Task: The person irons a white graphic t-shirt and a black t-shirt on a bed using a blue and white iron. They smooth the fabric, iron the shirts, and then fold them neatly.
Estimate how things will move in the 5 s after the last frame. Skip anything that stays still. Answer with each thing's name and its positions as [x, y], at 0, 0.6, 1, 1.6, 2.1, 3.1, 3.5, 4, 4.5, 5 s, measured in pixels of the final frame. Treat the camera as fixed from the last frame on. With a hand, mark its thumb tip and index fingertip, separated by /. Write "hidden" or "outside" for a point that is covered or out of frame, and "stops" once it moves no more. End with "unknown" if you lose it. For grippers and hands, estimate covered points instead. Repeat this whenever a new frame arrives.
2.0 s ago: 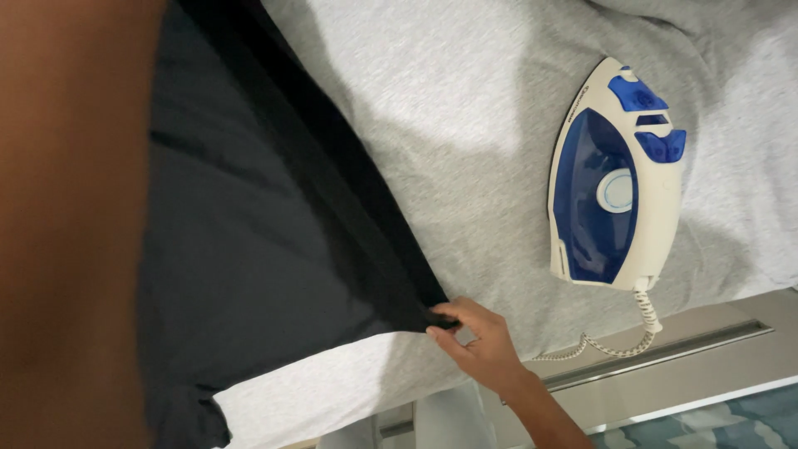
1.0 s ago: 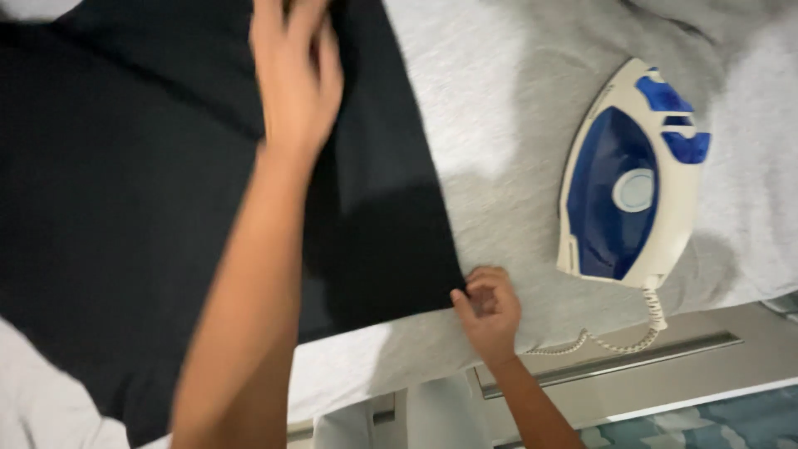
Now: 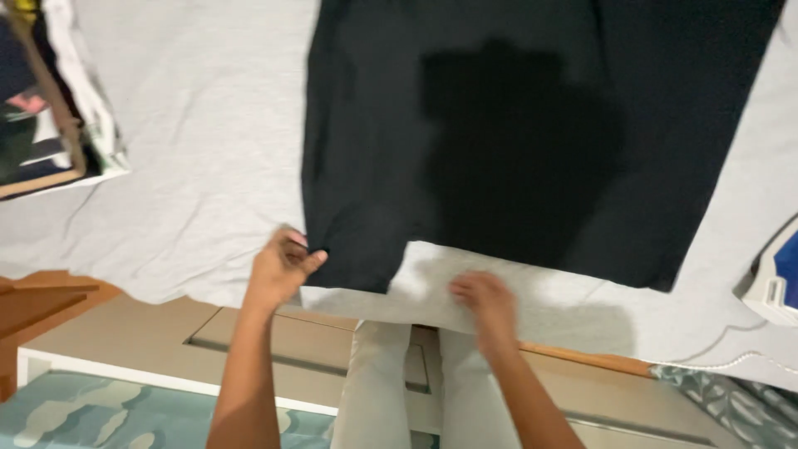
black t-shirt: [524, 100] [515, 109] [515, 87] [586, 70] [634, 94] [542, 74] [437, 82] [420, 30] [430, 22] [413, 41]
blue and white iron: [776, 277] [776, 277] [776, 277] [776, 277] outside [453, 194] [410, 129] [389, 116] [373, 122] [388, 131]
left hand: [318, 253]/[298, 248] [320, 267]/[299, 253] [438, 238]/[422, 196] [653, 231]/[656, 182] [739, 192]/[742, 156] [335, 214]/[327, 225] [350, 245]/[328, 234] [327, 234]/[312, 233] [326, 222]/[324, 212] [355, 219]/[324, 202]
right hand: [476, 277]/[470, 275] [418, 267]/[414, 269] [633, 235]/[620, 231] [720, 261]/[751, 253] outside [454, 204]/[463, 172] [389, 137]/[389, 121] [369, 122]/[366, 102] [354, 126]/[347, 104] [371, 135]/[359, 120]

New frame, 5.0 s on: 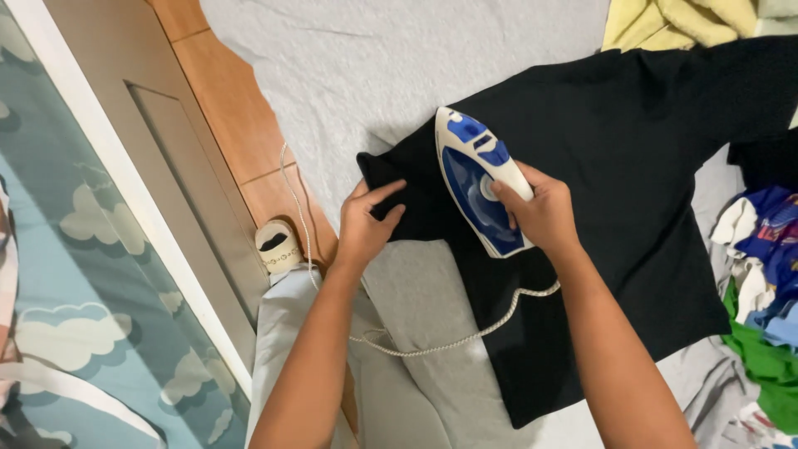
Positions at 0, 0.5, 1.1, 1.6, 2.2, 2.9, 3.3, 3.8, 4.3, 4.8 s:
black t-shirt: [605, 187] [608, 196] [592, 199] [580, 189] [586, 189] [584, 183] [579, 180] [579, 184] [589, 177] [636, 202]
blue and white iron: [484, 182] [484, 192] [478, 207] [468, 205] [431, 196] [414, 199] [406, 192] [421, 209] [410, 218] [514, 223]
left hand: [404, 210]/[400, 176] [399, 218]/[377, 163] [397, 227]/[358, 161] [393, 230]/[328, 181] [394, 248]/[381, 233] [382, 234]/[364, 232] [390, 237]/[376, 236] [392, 243]/[374, 238] [389, 244]/[366, 239] [458, 138]/[442, 114]
right hand: [493, 185]/[493, 164] [492, 197]/[494, 174] [488, 222]/[489, 195] [482, 222]/[481, 193] [449, 214]/[447, 180] [420, 216]/[419, 183] [418, 214]/[418, 180] [429, 230]/[423, 196] [418, 242]/[423, 206] [536, 232]/[537, 215]

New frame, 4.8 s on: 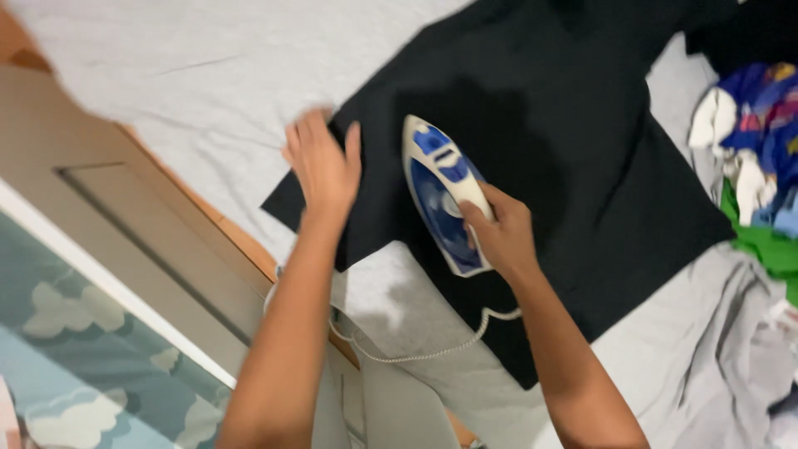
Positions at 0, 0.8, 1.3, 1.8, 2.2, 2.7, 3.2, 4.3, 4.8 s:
black t-shirt: [549, 143] [592, 184] [596, 193] [596, 193] [596, 193] [600, 199] [614, 186] [620, 162] [620, 162]
blue and white iron: [449, 196] [606, 339] [552, 267] [633, 359] [602, 337] [519, 152] [663, 283] [720, 272] [696, 387]
left hand: [355, 130]/[328, 110] [415, 109]/[404, 118] [519, 216]/[538, 177] [533, 227]/[546, 186] [497, 125]/[484, 68] [480, 84]/[460, 97] [479, 78]/[462, 94] [620, 228]/[629, 193] [614, 228]/[627, 193]
right hand: [460, 203]/[460, 184] [636, 356]/[620, 355] [589, 296]/[588, 289] [670, 377]/[655, 376] [633, 357]/[629, 350] [546, 162]/[561, 152] [706, 294]/[694, 294] [781, 283]/[770, 280] [740, 411]/[738, 410]

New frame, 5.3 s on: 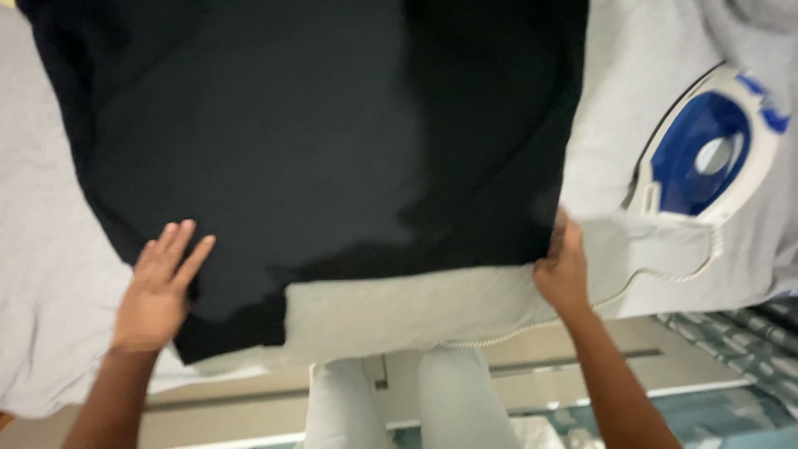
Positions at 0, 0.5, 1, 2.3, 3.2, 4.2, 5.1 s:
black t-shirt: [324, 112] [322, 138] [311, 111] [286, 188] [291, 186] [295, 183] [293, 179]
left hand: [188, 277]/[209, 236] [169, 325]/[183, 289] [121, 307]/[158, 282] [103, 332]/[106, 324] [21, 126]/[25, 128] [61, 19]/[47, 12] outside
right hand: [544, 257]/[557, 209] [540, 247]/[527, 222] [545, 237]/[540, 226] [516, 264]/[518, 259] [550, 55]/[547, 63] [523, 69]/[530, 53] [531, 84]/[572, 25]

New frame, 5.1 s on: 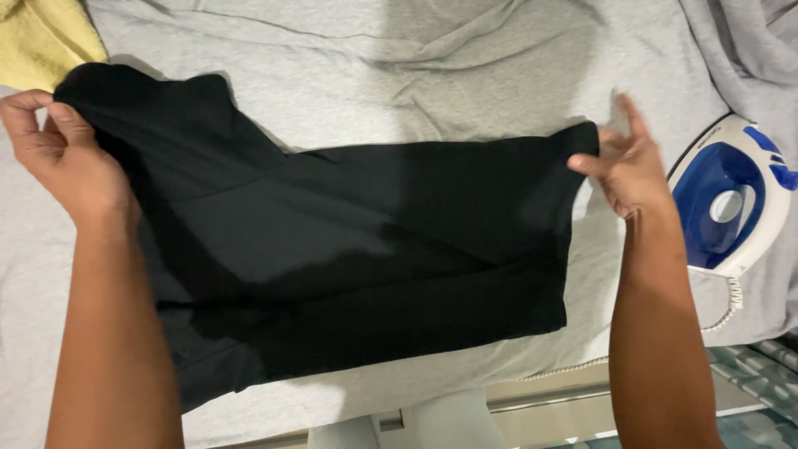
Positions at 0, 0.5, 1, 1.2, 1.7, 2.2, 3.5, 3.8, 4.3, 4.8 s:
black t-shirt: [343, 249] [352, 240] [355, 239] [349, 240] [314, 253] [255, 260] [266, 267] [323, 267] [322, 260] [334, 247]
left hand: [67, 105]/[68, 110] [102, 100]/[82, 87] [252, 90]/[224, 55] [145, 76]/[111, 55] [99, 86]/[70, 93] [67, 59]/[26, 43] [86, 315]/[70, 307] [180, 364]/[162, 332] [95, 284]/[66, 272] [140, 383]/[110, 390]
right hand: [581, 156]/[621, 99] [583, 142]/[606, 110] [581, 129]/[595, 110] [592, 140]/[610, 129] [296, 125]/[301, 110] [141, 61]/[128, 45] [405, 275]/[414, 246] [529, 282]/[561, 266] [561, 268]/[569, 266] [549, 310]/[555, 287]

